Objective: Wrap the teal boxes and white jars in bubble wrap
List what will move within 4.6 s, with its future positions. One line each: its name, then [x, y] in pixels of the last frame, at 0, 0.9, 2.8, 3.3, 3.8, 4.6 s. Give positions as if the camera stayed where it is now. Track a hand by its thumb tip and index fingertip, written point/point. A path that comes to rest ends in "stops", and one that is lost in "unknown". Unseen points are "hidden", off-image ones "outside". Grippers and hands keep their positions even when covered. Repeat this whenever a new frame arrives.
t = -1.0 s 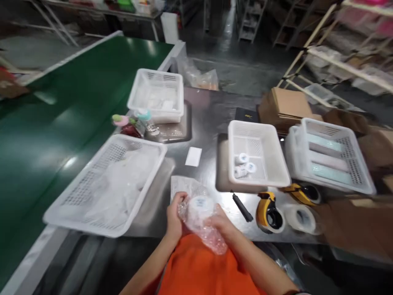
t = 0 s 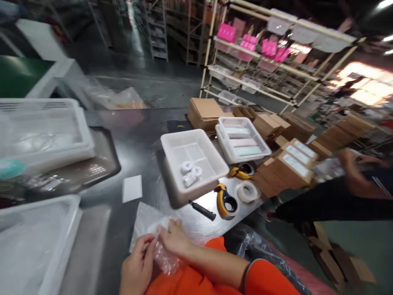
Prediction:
white jar: [196, 172] [196, 172] hidden [171, 199] [164, 220] [157, 221]
bubble wrap bag: [154, 236] [139, 232] [197, 151] stops
bubble wrap bag: hidden hidden hidden outside [116, 233] [137, 239]
left hand: [155, 243]/[155, 240] [148, 234]/[155, 224] outside outside [82, 241]/[85, 233] [138, 232]/[133, 249]

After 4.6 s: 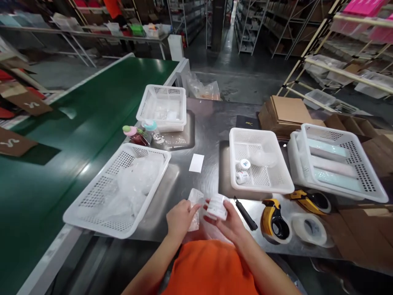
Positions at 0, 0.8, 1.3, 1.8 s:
white jar: [217, 206] [211, 214] [213, 216] [212, 207]
bubble wrap bag: [195, 209] [207, 209] [206, 214] [212, 213]
left hand: [197, 204]/[191, 214] [200, 211]/[195, 221] [205, 219]/[199, 227] [207, 214]/[203, 223]
right hand: [223, 201]/[212, 199] [206, 223]/[210, 204] [207, 224]/[212, 207] [213, 211]/[217, 204]

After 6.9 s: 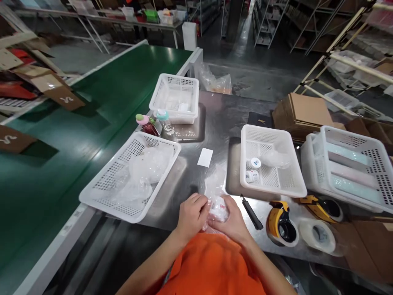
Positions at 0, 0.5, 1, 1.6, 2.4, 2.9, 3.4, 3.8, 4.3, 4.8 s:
white jar: [218, 210] [220, 203] [223, 211] [214, 212] [282, 174] hidden hidden hidden hidden hidden
white jar: [252, 176] [252, 176] [252, 176] [252, 176] [252, 176] [250, 174] [263, 185] [219, 199] [207, 190] [209, 211]
bubble wrap bag: [216, 202] [218, 203] [223, 211] [213, 208] [282, 173] hidden hidden hidden hidden hidden
bubble wrap bag: hidden hidden hidden hidden hidden hidden hidden [167, 192] [171, 200] [199, 194]
bubble wrap bag: hidden hidden hidden hidden hidden hidden hidden [169, 164] [183, 174] [172, 188]
left hand: [209, 200]/[207, 210] [214, 206]/[210, 217] [213, 203]/[207, 213] [213, 194]/[212, 203] [202, 201]/[202, 203] [154, 191]/[157, 194] [116, 180]/[121, 179] [148, 169]/[157, 174] [164, 179]/[164, 183] [205, 196]/[201, 202]
right hand: [209, 221]/[215, 199] [213, 210]/[223, 202] [231, 193]/[236, 209] [212, 216]/[215, 194] [294, 173]/[293, 167] [247, 171]/[255, 171] [270, 182]/[264, 179] [228, 197]/[214, 190] [206, 189]/[205, 187] [218, 210]/[206, 205]

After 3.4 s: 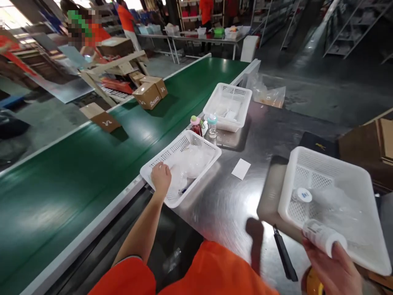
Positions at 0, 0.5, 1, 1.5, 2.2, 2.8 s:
white jar: [324, 238] [264, 231] [248, 213] [254, 242] [271, 243] hidden
bubble wrap bag: hidden [210, 198] [211, 208] [239, 214] [262, 227] [251, 224]
bubble wrap bag: hidden [223, 175] [233, 188] [221, 199] stops
left hand: [169, 169]/[172, 169] [201, 171]/[205, 178] [211, 185]/[208, 188] [245, 218]/[238, 222] [256, 248]/[251, 258] [267, 245]/[264, 243]
right hand: [335, 239]/[323, 229] [274, 234]/[254, 215] [246, 211]/[243, 207] [264, 246]/[245, 229] unknown

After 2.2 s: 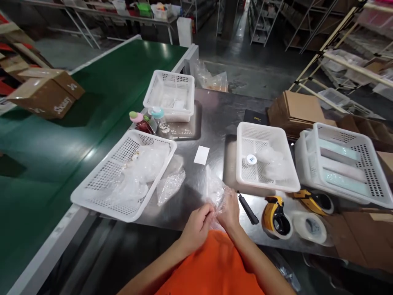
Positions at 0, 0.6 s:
bubble wrap bag: [216, 193] [207, 194]
left hand: [213, 211]/[211, 220] [218, 203]/[217, 203]

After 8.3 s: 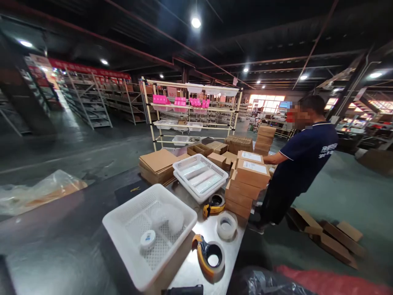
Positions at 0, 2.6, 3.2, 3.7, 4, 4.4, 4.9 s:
white jar: [148, 240] outside outside outside outside outside outside

